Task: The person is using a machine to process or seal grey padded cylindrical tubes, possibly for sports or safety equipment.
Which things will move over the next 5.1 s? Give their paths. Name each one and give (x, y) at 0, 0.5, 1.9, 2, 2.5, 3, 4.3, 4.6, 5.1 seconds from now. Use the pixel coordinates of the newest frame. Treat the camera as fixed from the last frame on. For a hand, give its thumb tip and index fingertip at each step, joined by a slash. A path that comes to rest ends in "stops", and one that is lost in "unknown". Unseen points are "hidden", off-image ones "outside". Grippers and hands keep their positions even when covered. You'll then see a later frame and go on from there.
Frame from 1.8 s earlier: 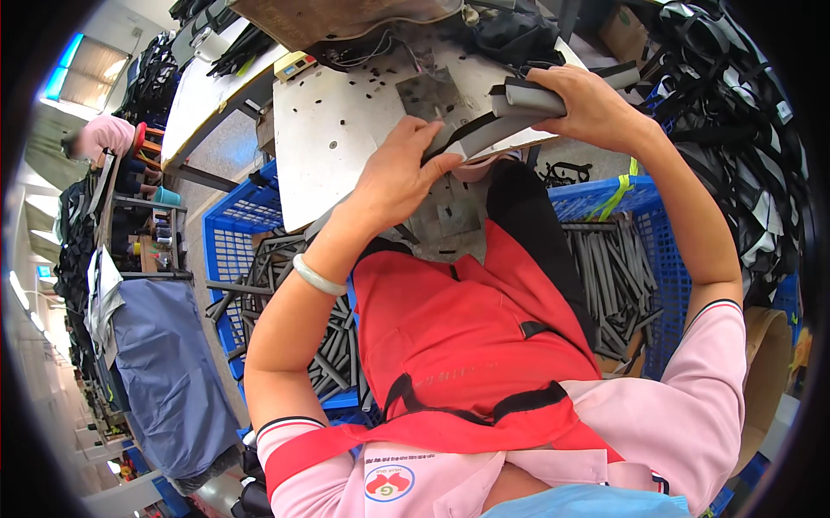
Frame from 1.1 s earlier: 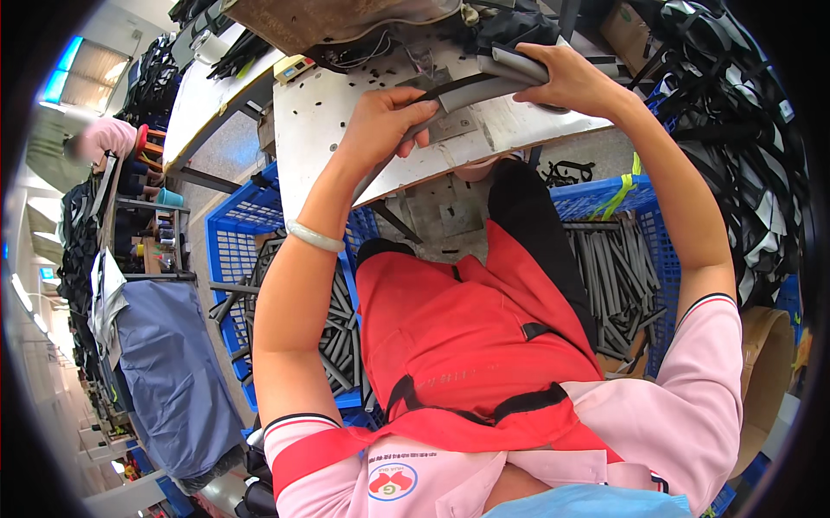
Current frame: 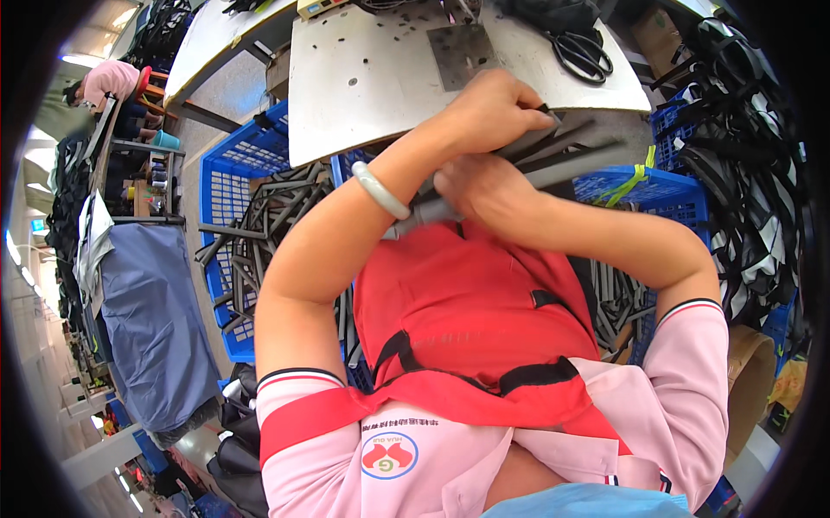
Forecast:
long strip of linked grey padded tubes: (499, 149) (432, 137) (435, 91) (420, 144) (445, 147) (466, 58) (425, 183) (453, 105) (448, 65)
bundle of cut grey padded tubes: (519, 181) (593, 103) (512, 141) (494, 182) (577, 111) (623, 53) (541, 129) (614, 95) (620, 61)
left hand: (539, 120)/(517, 117) (441, 135)/(438, 132) (454, 78)/(449, 75) (490, 94)/(482, 90) (451, 129)/(449, 156) (473, 52)/(471, 59) (458, 133)/(456, 156) (462, 99)/(459, 106) (462, 54)/(460, 59)
right hand: (462, 180)/(448, 164) (581, 128)/(575, 74) (532, 135)/(519, 110) (466, 178)/(454, 160) (572, 130)/(564, 98) (610, 69)/(609, 49) (561, 147)/(549, 120) (612, 118)/(602, 90) (611, 78)/(600, 53)

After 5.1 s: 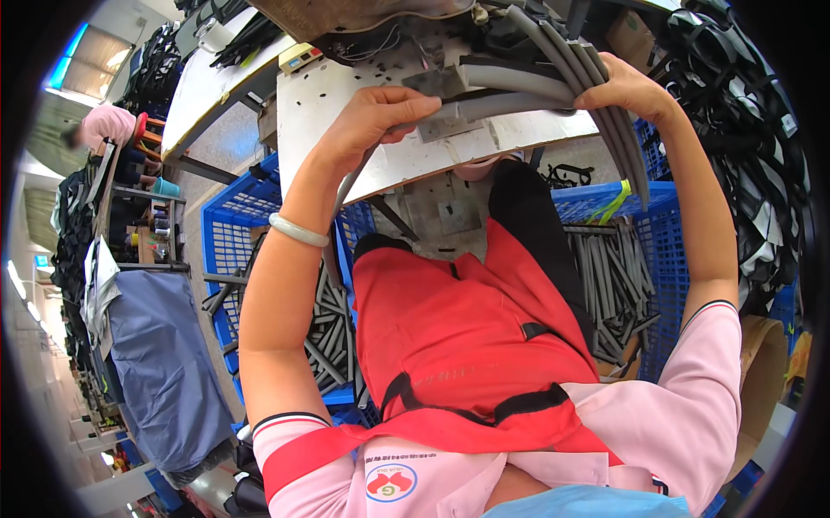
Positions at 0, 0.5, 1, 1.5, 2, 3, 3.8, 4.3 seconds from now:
long strip of linked grey padded tubes: (421, 117) (416, 98) (403, 86) (348, 138) (361, 158) (463, 198) (484, 262) (437, 114)
bundle of cut grey padded tubes: (590, 84) (584, 76) (576, 68) (612, 108) (627, 237) hidden hidden hidden
left hand: (432, 107)/(432, 110) (428, 95)/(424, 92) (420, 77)/(420, 80) (373, 90)/(380, 95) (373, 146)/(366, 147) (472, 210)/(467, 203) (489, 249)/(494, 256) (439, 112)/(433, 109)
right hand: (582, 105)/(570, 79) (572, 96)/(560, 70) (563, 82)/(559, 66) (598, 102)/(591, 84) (626, 236)/(613, 227) (533, 268)/(532, 244) (511, 255)/(511, 223) (506, 117)/(501, 93)

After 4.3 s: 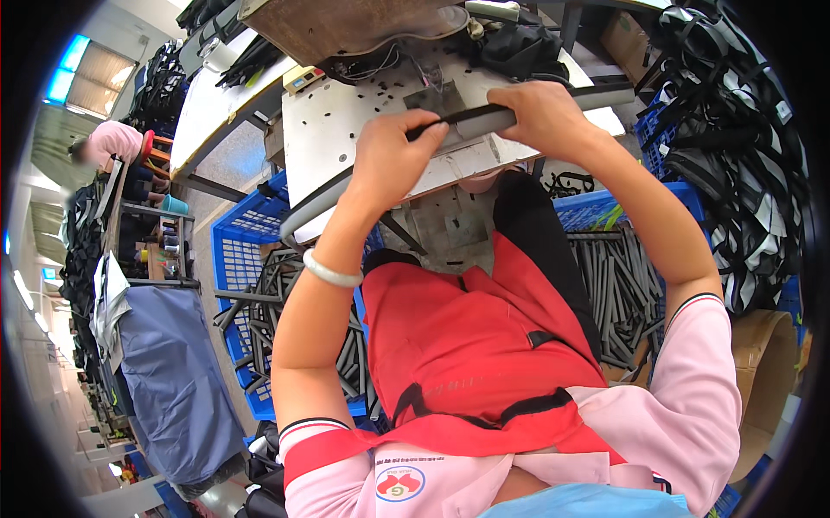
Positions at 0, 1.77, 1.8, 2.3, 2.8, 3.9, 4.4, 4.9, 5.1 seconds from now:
long strip of linked grey padded tubes: (441, 131) (434, 135) (433, 132) (427, 120) (397, 111) (434, 126) (422, 109) (408, 203) (459, 187)
bundle of cut grey padded tubes: hidden (561, 108) (561, 105) (546, 89) (525, 63) (544, 104) (535, 86) (483, 178) (506, 214)
left hand: (443, 130)/(437, 126) (439, 131)/(435, 139) (437, 127)/(433, 133) (428, 109)/(427, 117) (397, 90)/(406, 98) (431, 124)/(426, 122) (419, 101)/(422, 105) (430, 137)/(426, 136) (490, 162)/(485, 164)
right hand: (507, 131)/(502, 108) (525, 128)/(512, 97) (523, 123)/(509, 92) (510, 104)/(495, 68) (513, 76)/(506, 44) (519, 122)/(512, 65) (504, 103)/(498, 50) (488, 188)/(473, 166) (449, 240)/(438, 228)

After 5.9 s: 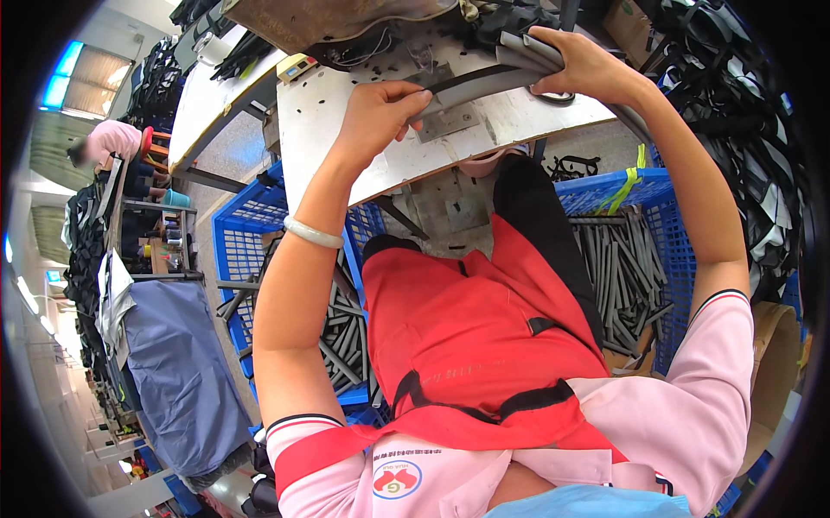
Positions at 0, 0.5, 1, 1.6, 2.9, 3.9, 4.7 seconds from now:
long strip of linked grey padded tubes: (431, 102) (408, 87) (354, 151) (411, 226) (368, 119) (420, 141) (409, 98)
bundle of cut grey padded tubes: (564, 65) (543, 46) (560, 42) (533, 146) (564, 57) (584, 104) (574, 68)
left hand: (429, 95)/(428, 99) (420, 72)/(426, 78) (396, 81)/(401, 85) (433, 191)/(435, 207) (382, 79)/(392, 88) (414, 140)/(414, 142) (404, 86)/(404, 92)
right hand: (537, 84)/(528, 25) (524, 67)/(516, 16) (545, 68)/(536, 30) (531, 169)/(518, 139) (547, 76)/(546, 48) (572, 128)/(564, 97) (560, 85)/(552, 63)

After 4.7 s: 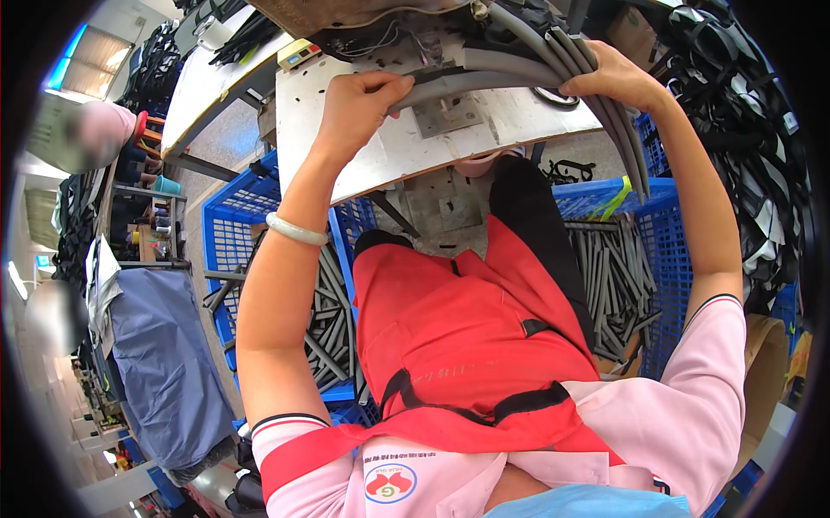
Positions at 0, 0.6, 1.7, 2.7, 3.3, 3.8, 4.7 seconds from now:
long strip of linked grey padded tubes: (415, 92) (340, 106) (342, 153) (466, 275) (399, 301) (458, 219) (449, 234)
bundle of cut grey padded tubes: (584, 75) (612, 89) (579, 297) hidden hidden hidden hidden
left hand: (412, 80)/(410, 86) (351, 74)/(359, 88) (338, 148)/(334, 148) (484, 281)/(482, 277) (499, 312)/(507, 298) (462, 213)/(469, 214) (435, 221)/(441, 221)
right hand: (569, 91)/(562, 68) (598, 91)/(593, 78) (566, 305)/(580, 288) (564, 250)/(545, 242) (515, 324)/(503, 293) (531, 232)/(532, 204) (516, 206)/(504, 180)

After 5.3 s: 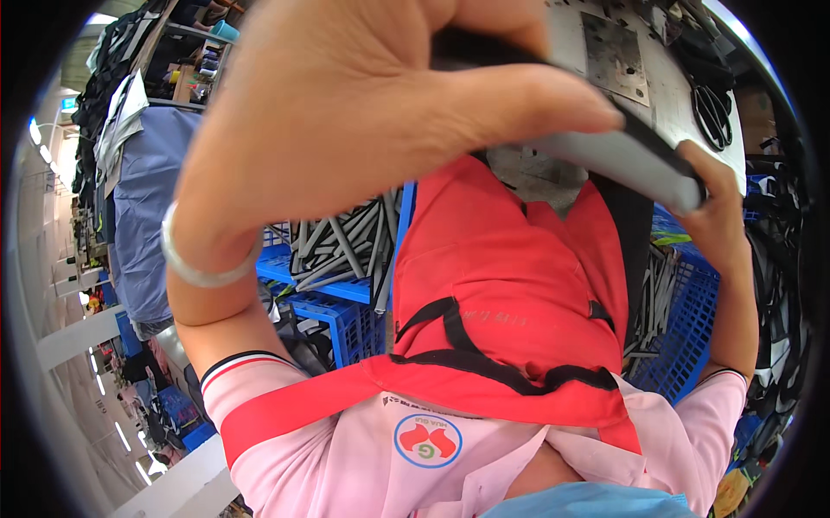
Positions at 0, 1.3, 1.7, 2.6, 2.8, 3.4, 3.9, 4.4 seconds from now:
long strip of linked grey padded tubes: (597, 142) (626, 56) (619, 44) (573, 122) (612, 84) (613, 46) (603, 25) (633, 141)
bundle of cut grey padded tubes: hidden hidden hidden (709, 177) (724, 164) (725, 127) (717, 94) (635, 178)
left hand: (568, 125)/(518, 110) (614, 42)/(600, 49) (610, 31)/(599, 38) (579, 123)/(570, 137) (613, 82)/(598, 82) (619, 37)/(608, 42) (600, 8)/(596, 17) (655, 125)/(639, 124)
right hand: (667, 203)/(675, 180) (680, 91)/(680, 65) (680, 82)/(677, 50) (665, 167)/(676, 136) (689, 147)/(701, 122) (691, 106)/(701, 76) (686, 75)/(696, 53) (578, 168)/(575, 155)

